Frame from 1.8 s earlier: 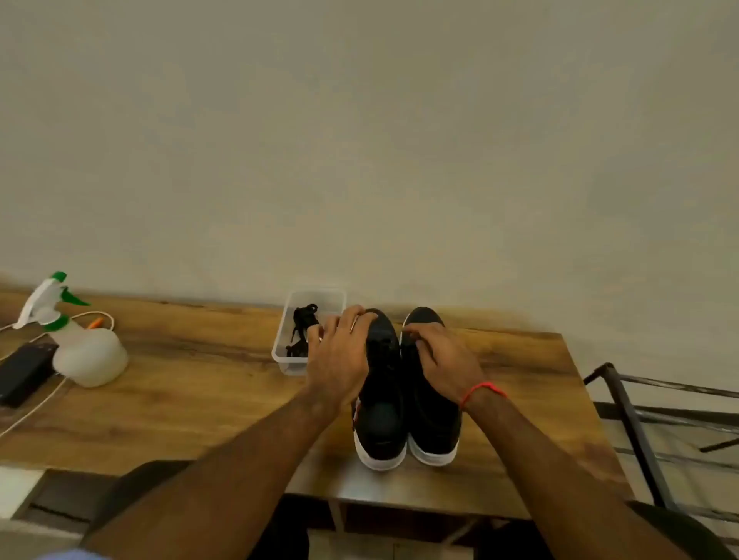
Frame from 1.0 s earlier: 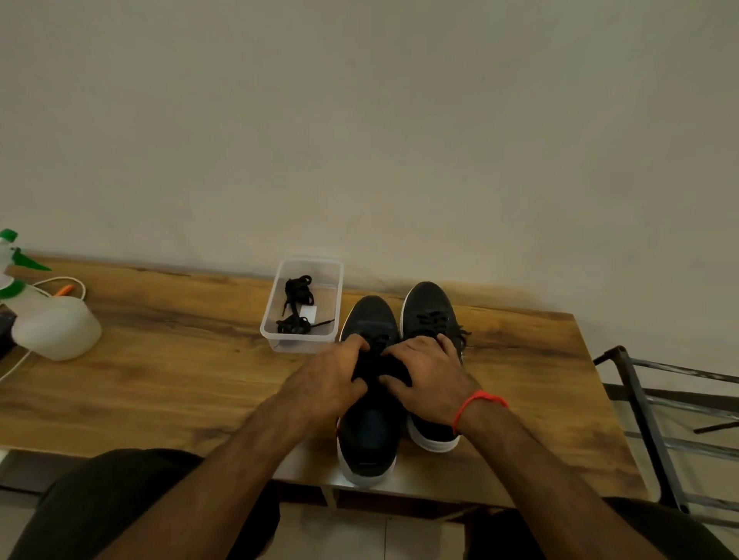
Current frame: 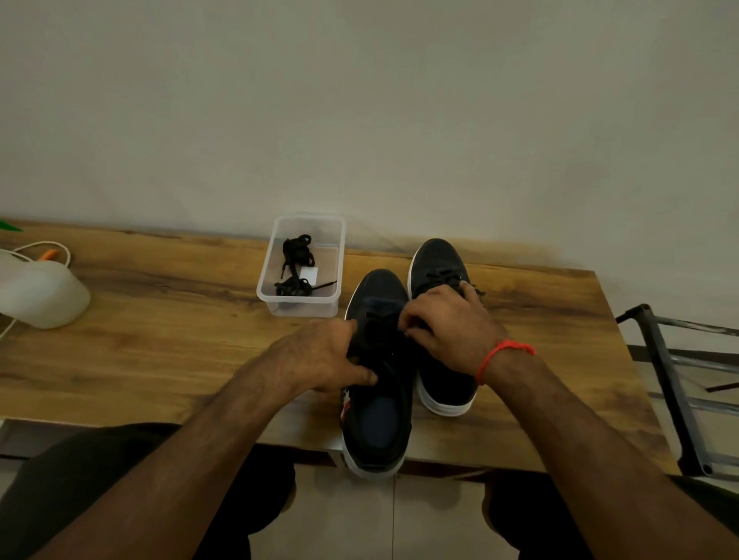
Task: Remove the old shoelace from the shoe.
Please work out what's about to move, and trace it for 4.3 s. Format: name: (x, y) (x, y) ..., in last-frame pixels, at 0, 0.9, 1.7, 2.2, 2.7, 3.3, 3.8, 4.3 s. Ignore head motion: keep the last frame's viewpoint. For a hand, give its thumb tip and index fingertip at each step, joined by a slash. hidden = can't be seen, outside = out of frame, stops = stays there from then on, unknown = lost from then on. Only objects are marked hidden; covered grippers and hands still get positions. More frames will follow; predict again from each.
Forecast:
black shoelace: (381, 331) (390, 329) (392, 326) (394, 328) (433, 296) (384, 323) (384, 332) (399, 325)
left hand: (376, 377)/(371, 343) (368, 380)/(375, 336) (377, 379)/(372, 312) (377, 373)/(374, 298) (377, 374)/(368, 299) (369, 337)/(366, 334) (356, 332)/(368, 324) (360, 382)/(366, 321)
right hand: (406, 326)/(400, 324) (408, 307)/(411, 307) (433, 276)/(434, 274) (437, 269)/(426, 260) (537, 204)/(528, 195) (422, 294)/(402, 269) (400, 345)/(401, 340) (441, 280)/(446, 276)

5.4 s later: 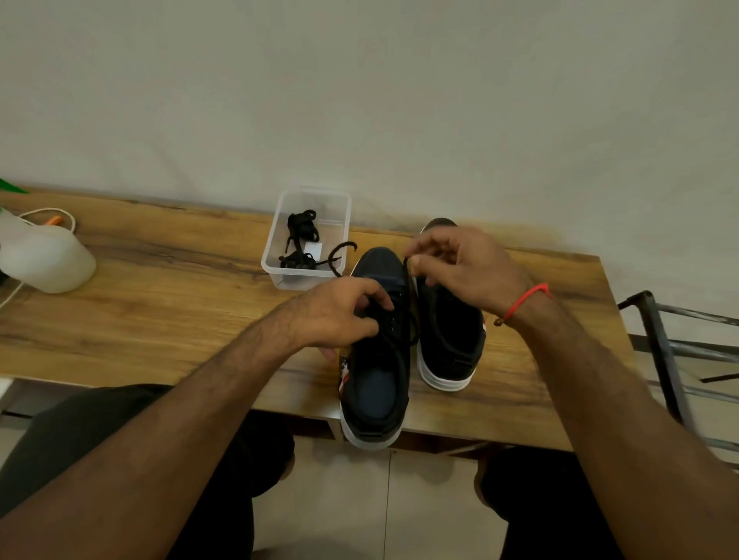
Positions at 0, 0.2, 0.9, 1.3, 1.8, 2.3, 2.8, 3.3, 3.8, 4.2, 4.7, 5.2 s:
black sneaker with white sole: (376, 346) (375, 347) (378, 346) (378, 346) (383, 344) (385, 343) (387, 343) (388, 342) (386, 336) (384, 322) stops
black shoelace: (393, 303) (387, 310) (387, 311) (385, 312) (384, 303) (387, 309) (393, 305) (391, 302) (393, 292) (392, 279) (391, 263) (389, 283)
left hand: (374, 323)/(393, 303) (382, 316)/(392, 308) (386, 314)/(389, 309) (381, 308)/(383, 312) (376, 301)/(382, 315) (385, 301)/(387, 302) (391, 304)/(391, 303) (387, 290)/(391, 294) (381, 276)/(386, 293) (386, 223)/(392, 251) (334, 191)/(336, 208) (314, 189)/(309, 171)
right hand: (412, 259)/(404, 255) (392, 308)/(394, 305) (388, 314)/(388, 315) (386, 315)/(389, 317) (392, 317)/(394, 314) (384, 313)/(393, 311) (398, 310)/(397, 307) (388, 306)/(394, 306) (401, 308)/(405, 304) (416, 272)/(413, 279) (478, 192)/(470, 210) (489, 187)/(479, 179)

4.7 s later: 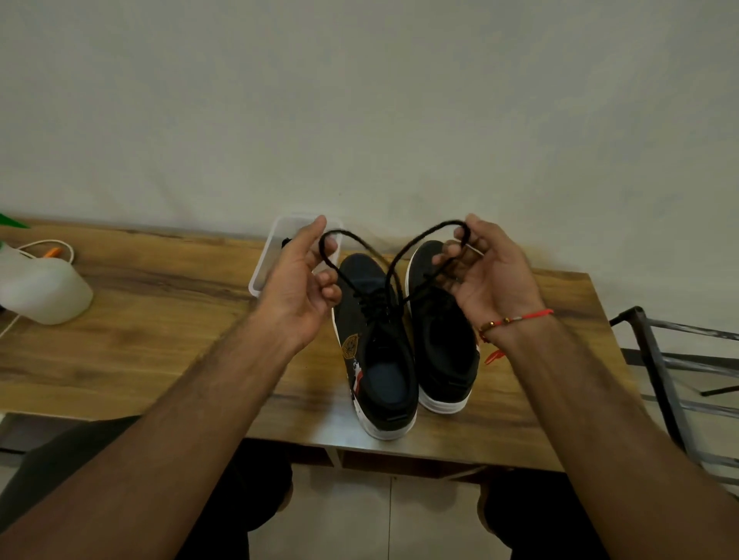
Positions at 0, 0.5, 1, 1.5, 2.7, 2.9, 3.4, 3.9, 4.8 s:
black shoelace: (383, 289) (382, 308) (383, 308) (381, 307) (378, 304) (375, 300) (383, 295) (376, 308) (367, 311)
left hand: (327, 221)/(329, 237) (307, 220)/(303, 202) (372, 302)/(369, 299) (374, 308)/(373, 310) (372, 298)/(366, 299) (355, 284)/(351, 292) (372, 273)/(373, 295) (268, 217)/(277, 223) (375, 332)/(357, 289)
right hand: (465, 219)/(458, 236) (475, 214)/(466, 206) (419, 279)/(419, 268) (389, 314)/(382, 308) (380, 308)/(381, 304) (392, 305)/(395, 303) (401, 283)/(403, 302) (511, 206)/(505, 225) (370, 315)/(374, 300)

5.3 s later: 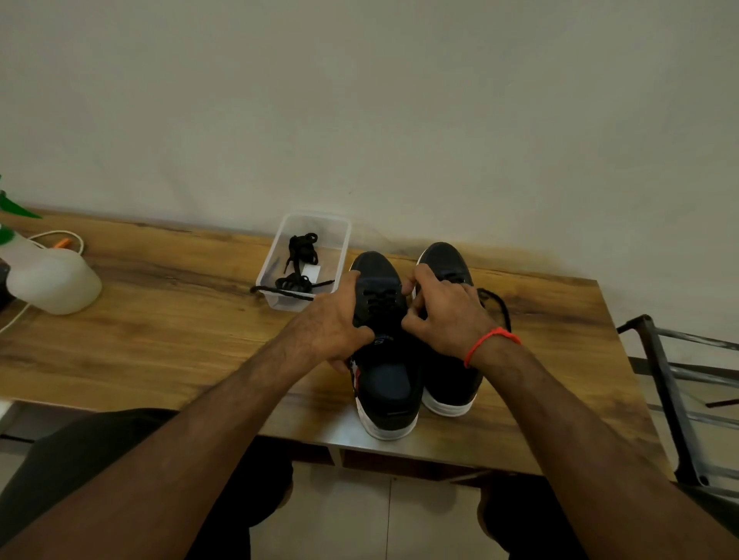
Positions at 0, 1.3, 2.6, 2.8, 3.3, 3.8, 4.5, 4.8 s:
left hand: (367, 332)/(364, 267) (399, 337)/(396, 297) (384, 327)/(393, 282) (395, 315)/(396, 301) (362, 288)/(370, 265) (371, 275)/(366, 270) (373, 274)/(366, 266) (397, 319)/(400, 293)
right hand: (409, 310)/(407, 290) (396, 317)/(406, 316) (378, 310)/(386, 309) (394, 311)/(403, 298) (401, 312)/(410, 303) stops

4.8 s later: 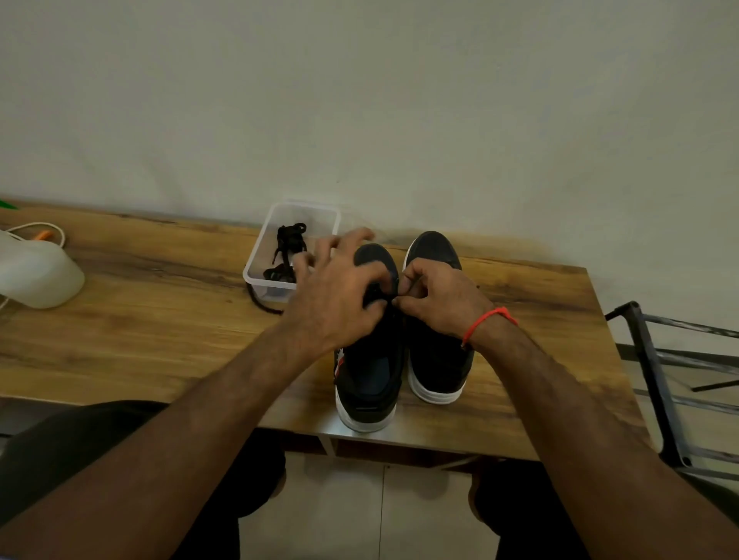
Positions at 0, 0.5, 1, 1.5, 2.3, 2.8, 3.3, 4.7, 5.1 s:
black shoelace: (375, 294) (345, 293) (372, 300) (364, 301) (380, 284) (367, 297) (376, 284) (382, 294) (365, 290)
left hand: (386, 307)/(389, 281) (321, 231)/(310, 226) (373, 321)/(355, 279) (351, 317)/(351, 271) (354, 314)/(351, 276) (353, 314)/(354, 275) (355, 312)/(354, 270) (387, 305)/(385, 288) (339, 265)/(336, 262)
right hand: (392, 300)/(400, 293) (394, 301)/(401, 295) (385, 302)/(371, 286) (369, 300)/(376, 299) (414, 251)/(421, 252) (363, 320)/(372, 300) (379, 297)/(381, 264) (395, 301)/(404, 320) (397, 303)/(407, 324)

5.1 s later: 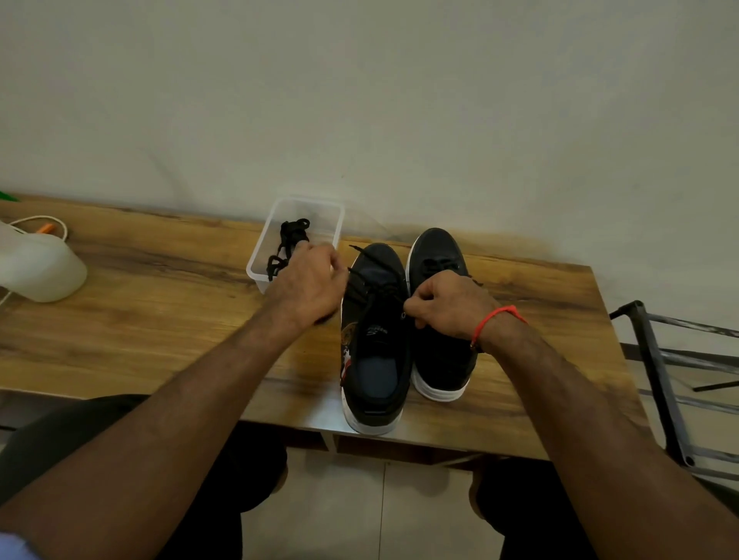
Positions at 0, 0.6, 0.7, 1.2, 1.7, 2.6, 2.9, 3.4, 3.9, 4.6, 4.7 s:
black shoelace: (369, 288) (387, 290) (375, 282) (386, 290) (386, 290) (382, 292) (374, 292) (388, 283) (393, 278) (402, 263) (388, 282)
left hand: (344, 261)/(341, 259) (390, 291)/(380, 283) (359, 246)/(350, 248) (392, 311)/(389, 294) (389, 299)/(388, 280) (371, 297)/(365, 272) (361, 296)/(363, 268) (355, 294)/(361, 284) (358, 295)/(359, 281) stops
right hand: (402, 300)/(412, 322) (402, 300)/(411, 322) (401, 299)/(411, 323) (402, 301)/(410, 323) (402, 300)/(412, 323) (399, 300)/(407, 302) (376, 306)/(376, 283) (417, 274)/(417, 268) (440, 229)/(441, 237) (433, 233)/(443, 228) (403, 264)/(419, 233)

